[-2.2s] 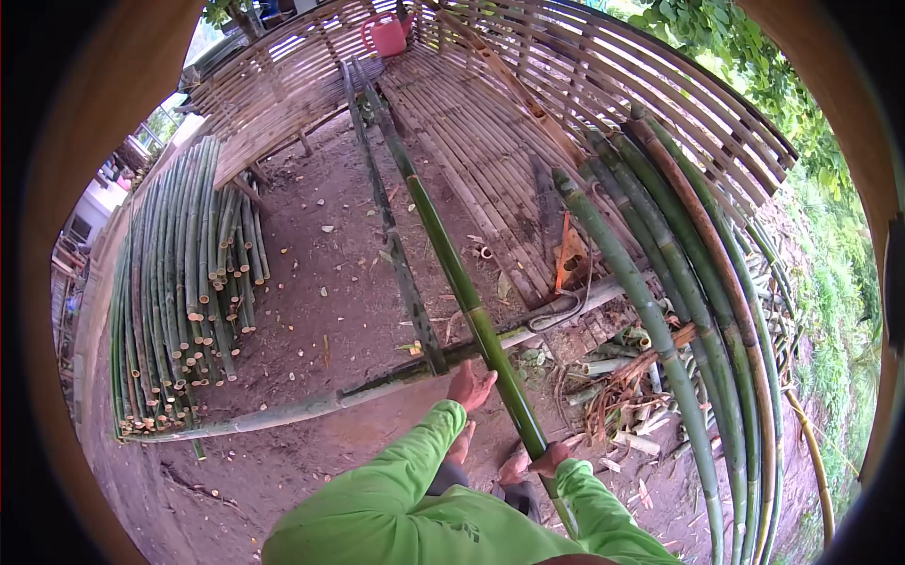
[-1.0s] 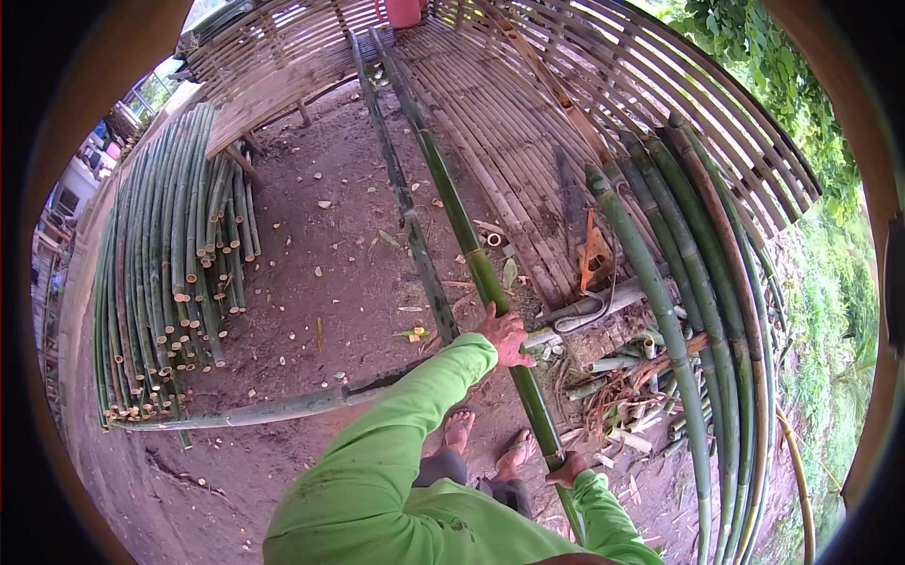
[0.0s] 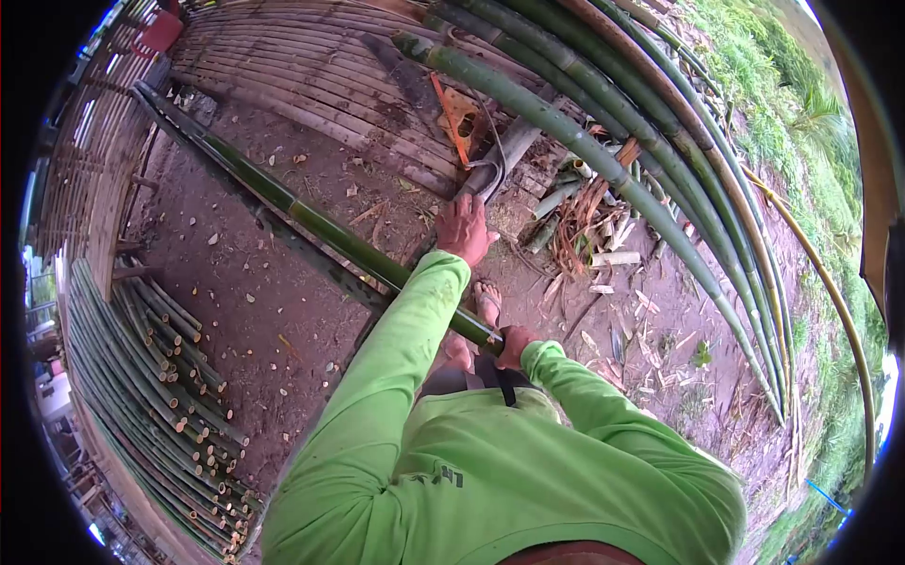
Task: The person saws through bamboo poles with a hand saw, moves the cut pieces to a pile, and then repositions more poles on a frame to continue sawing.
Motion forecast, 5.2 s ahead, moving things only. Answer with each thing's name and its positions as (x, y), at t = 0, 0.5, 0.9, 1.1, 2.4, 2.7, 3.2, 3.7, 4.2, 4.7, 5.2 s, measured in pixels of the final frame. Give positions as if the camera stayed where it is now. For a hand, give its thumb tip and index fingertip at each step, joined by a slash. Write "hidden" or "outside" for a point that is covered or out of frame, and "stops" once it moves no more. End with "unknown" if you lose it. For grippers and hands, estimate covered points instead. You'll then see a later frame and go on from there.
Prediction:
glossy green bamboo pole: (300, 212) (298, 210) (289, 215) (284, 218) (291, 215) (303, 222) (324, 243) (341, 268) (341, 267) (339, 261) (334, 270)
bow saw with orange blade: (472, 137) (455, 146) (393, 330) (382, 348) (388, 344) (418, 340) (455, 350) (486, 378) (493, 386) (493, 410) (482, 425)
left hand: (492, 231)/(478, 203) (445, 215)/(437, 201) (364, 393)/(353, 397) (360, 404)/(350, 410) (347, 405)/(344, 412) (388, 386)/(380, 391) (418, 403)/(409, 409) (453, 425)/(443, 431) (461, 435)/(449, 440) (457, 458)/(448, 463) (448, 475)/(438, 478)
right hand: (500, 365)/(502, 344) (496, 362)/(498, 330) (493, 362)/(496, 339) (492, 367)/(496, 344) (490, 371)/(491, 348) (502, 384)/(503, 360) (470, 354)/(475, 338) (493, 368)/(494, 354) (485, 364)/(492, 348) (492, 363)/(495, 344) (489, 369)/(489, 353)

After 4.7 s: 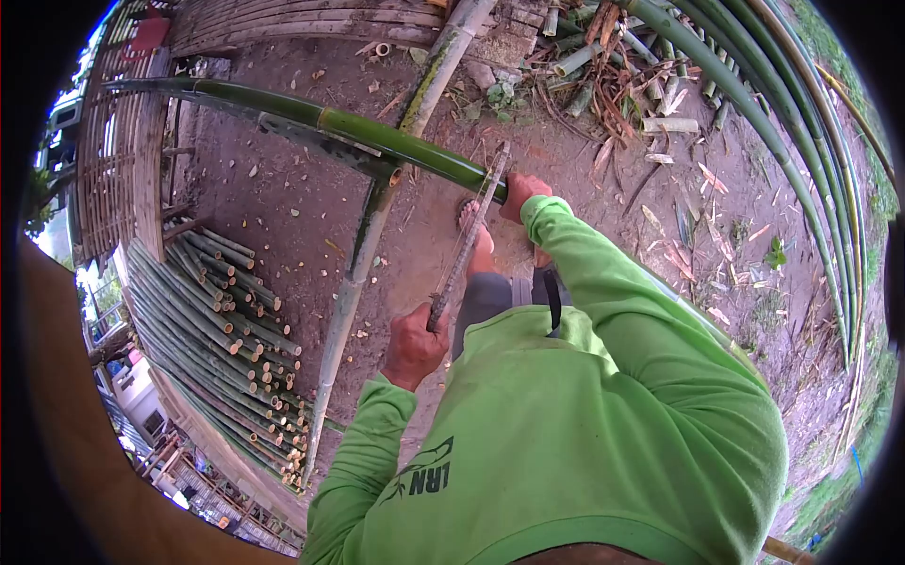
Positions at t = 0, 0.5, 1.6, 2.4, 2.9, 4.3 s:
glossy green bamboo pole: (320, 119) (318, 127) (319, 135) (320, 137) (322, 134) (328, 110)
bow saw with orange blade: (474, 233) (462, 254) (492, 172) (495, 164) (458, 246) (468, 224)
left hand: (446, 311)/(436, 318) (436, 334)/(426, 339) (477, 229)/(465, 229) (476, 231)/(467, 219) (443, 320)/(429, 322) (460, 294)/(455, 296)
right hand: (508, 207)/(512, 187) (505, 215)/(507, 198) (493, 219)/(501, 203) (499, 222)/(504, 202) (502, 219)/(508, 202) (518, 180)/(524, 164)

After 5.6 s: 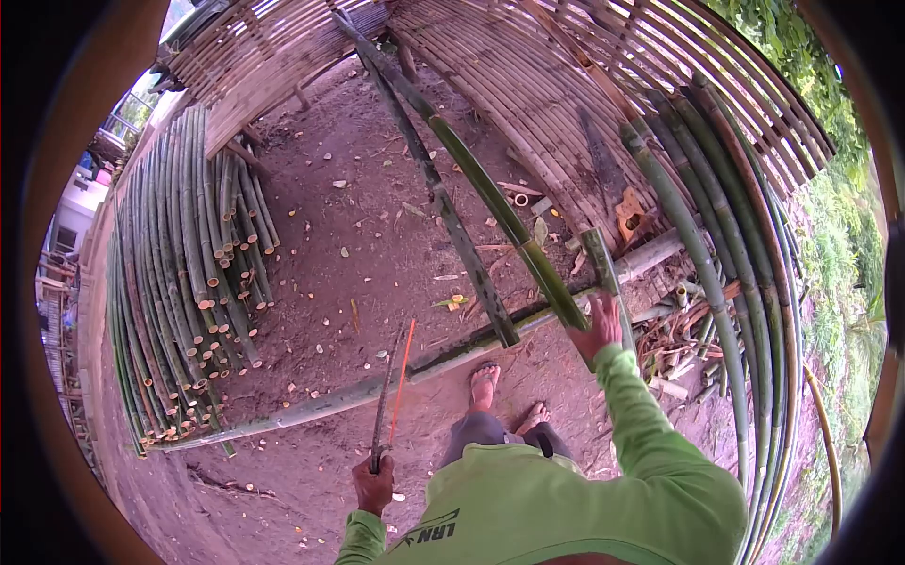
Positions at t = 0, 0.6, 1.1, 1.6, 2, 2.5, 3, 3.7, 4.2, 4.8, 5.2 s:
glossy green bamboo pole: (478, 177) (370, 220) stops
cut green bamboo length: (612, 304) (612, 304) (618, 361) (530, 259) (485, 226) (480, 175) (483, 172) (493, 203) (484, 205) (479, 219) (474, 206)
bow saw with orange blade: (392, 388) (424, 371) (434, 369) (407, 354) (422, 368) (392, 355) (367, 360) (440, 351) (444, 342) (488, 339) (513, 342)
left hand: (389, 456)/(388, 473) (408, 454)/(409, 470) (417, 449)/(414, 465) (398, 438)/(401, 457) (412, 447)/(408, 465) (390, 436)/(393, 454) (379, 444)/(385, 457) (426, 435)/(423, 451) (424, 445)/(400, 447) (428, 388)/(416, 393) (449, 385)/(432, 387)
right hand: (573, 333)/(594, 294) (498, 372)/(515, 339) (622, 411)/(635, 395) (571, 315)/(605, 280) (587, 406)/(600, 390) (560, 339)/(574, 312) (546, 344)/(577, 299) (573, 375)/(584, 360) (554, 374)/(573, 358) (540, 344)/(551, 353) (543, 335)/(547, 346)

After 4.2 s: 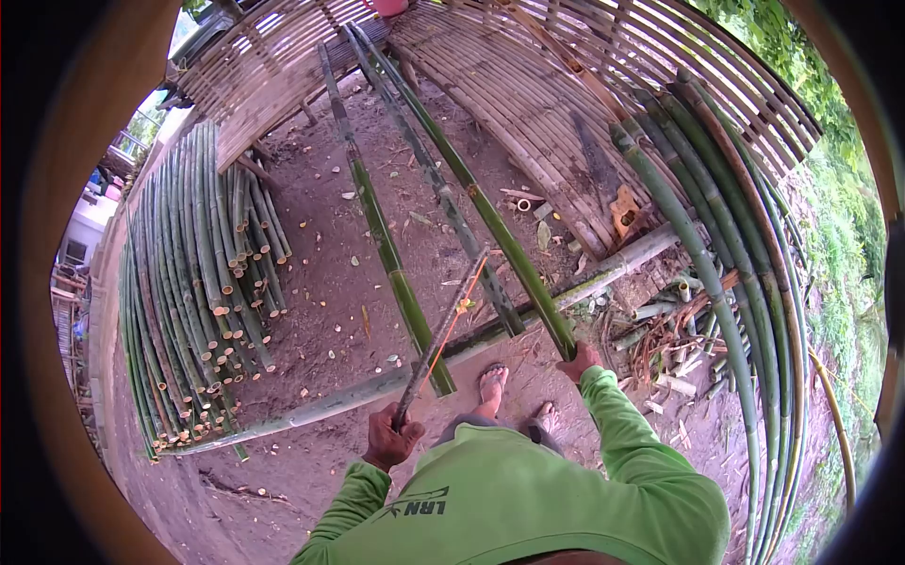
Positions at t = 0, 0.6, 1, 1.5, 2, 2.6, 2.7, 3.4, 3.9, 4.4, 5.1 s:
bow saw with orange blade: (445, 328) (488, 328) (512, 332) (515, 332) (545, 322) (509, 339) (502, 343) (547, 320) (567, 313) (514, 339) (556, 320)
left hand: (427, 424)/(405, 428) (432, 374)/(421, 381) (452, 372)/(436, 375) (462, 368)/(450, 368) (499, 349)/(485, 352) (451, 373)/(435, 374) (442, 374)/(427, 377) (495, 351)/(484, 355) (526, 337)/(513, 342) (466, 369)/(450, 374) (511, 347)/(497, 350)
right hand: (555, 365)/(574, 350) (540, 336)/(552, 345) (543, 327)/(548, 339) (545, 324)/(551, 342) (542, 347)/(550, 346) (549, 353)/(552, 349) (548, 353)/(553, 348) (548, 357)/(549, 352) stops

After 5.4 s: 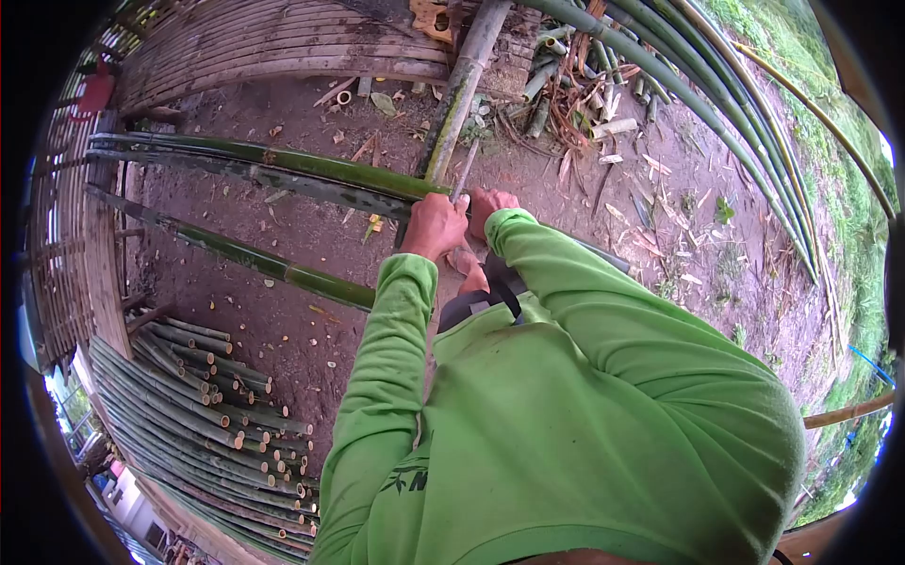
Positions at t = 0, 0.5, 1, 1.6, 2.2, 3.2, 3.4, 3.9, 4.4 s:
cut green bamboo length: (290, 160) (289, 162) (291, 164) (290, 167) (288, 169) (258, 158) stops
short bamboo offcut: hidden hidden hidden hidden hidden (524, 139) (649, 118) outside hidden
bow saw with orange blade: (461, 181) (449, 213) (464, 163) (435, 240) (441, 236) (346, 226) (343, 213) (383, 175) (376, 184)
left hand: (466, 197)/(448, 212) (439, 272)/(430, 289) (463, 201)/(453, 219) (426, 304)/(415, 321) (428, 308)/(417, 322) (379, 318)/(399, 336) (373, 307)/(389, 329) (395, 280)/(407, 305) (396, 275)/(404, 301)
right hand: (479, 213)/(480, 207) (482, 215)/(483, 208) (479, 212)/(482, 197) (472, 219)/(478, 204) (471, 218)/(477, 204) (531, 153)/(527, 137) (590, 106)/(588, 93) outside (572, 218)/(572, 201)

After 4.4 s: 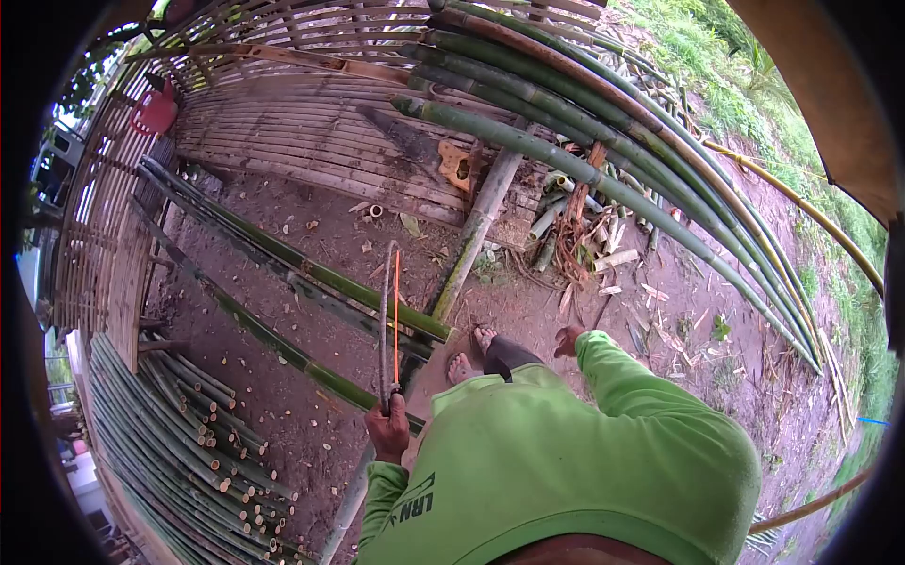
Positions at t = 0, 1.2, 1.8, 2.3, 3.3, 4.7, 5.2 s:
bow saw with orange blade: (390, 325) (446, 255) (361, 376) (359, 406) (459, 391) (315, 386) (287, 373)
thick gray-green bamboo pole: (636, 205) (585, 206) (407, 227) (412, 278) (392, 247) (300, 372) (292, 375)
left hand: (396, 396)/(399, 415) (485, 319)/(489, 344) (438, 421)/(449, 436) (414, 451)/(426, 465) (517, 438)/(528, 450) (344, 437)/(358, 446) (305, 414)/(312, 425)
right hand: (555, 357)/(557, 340) (622, 254)/(621, 235) (407, 239)/(399, 210) (529, 289)/(531, 244) (530, 294)/(528, 254) (533, 412)/(538, 389) (471, 429)/(481, 405)

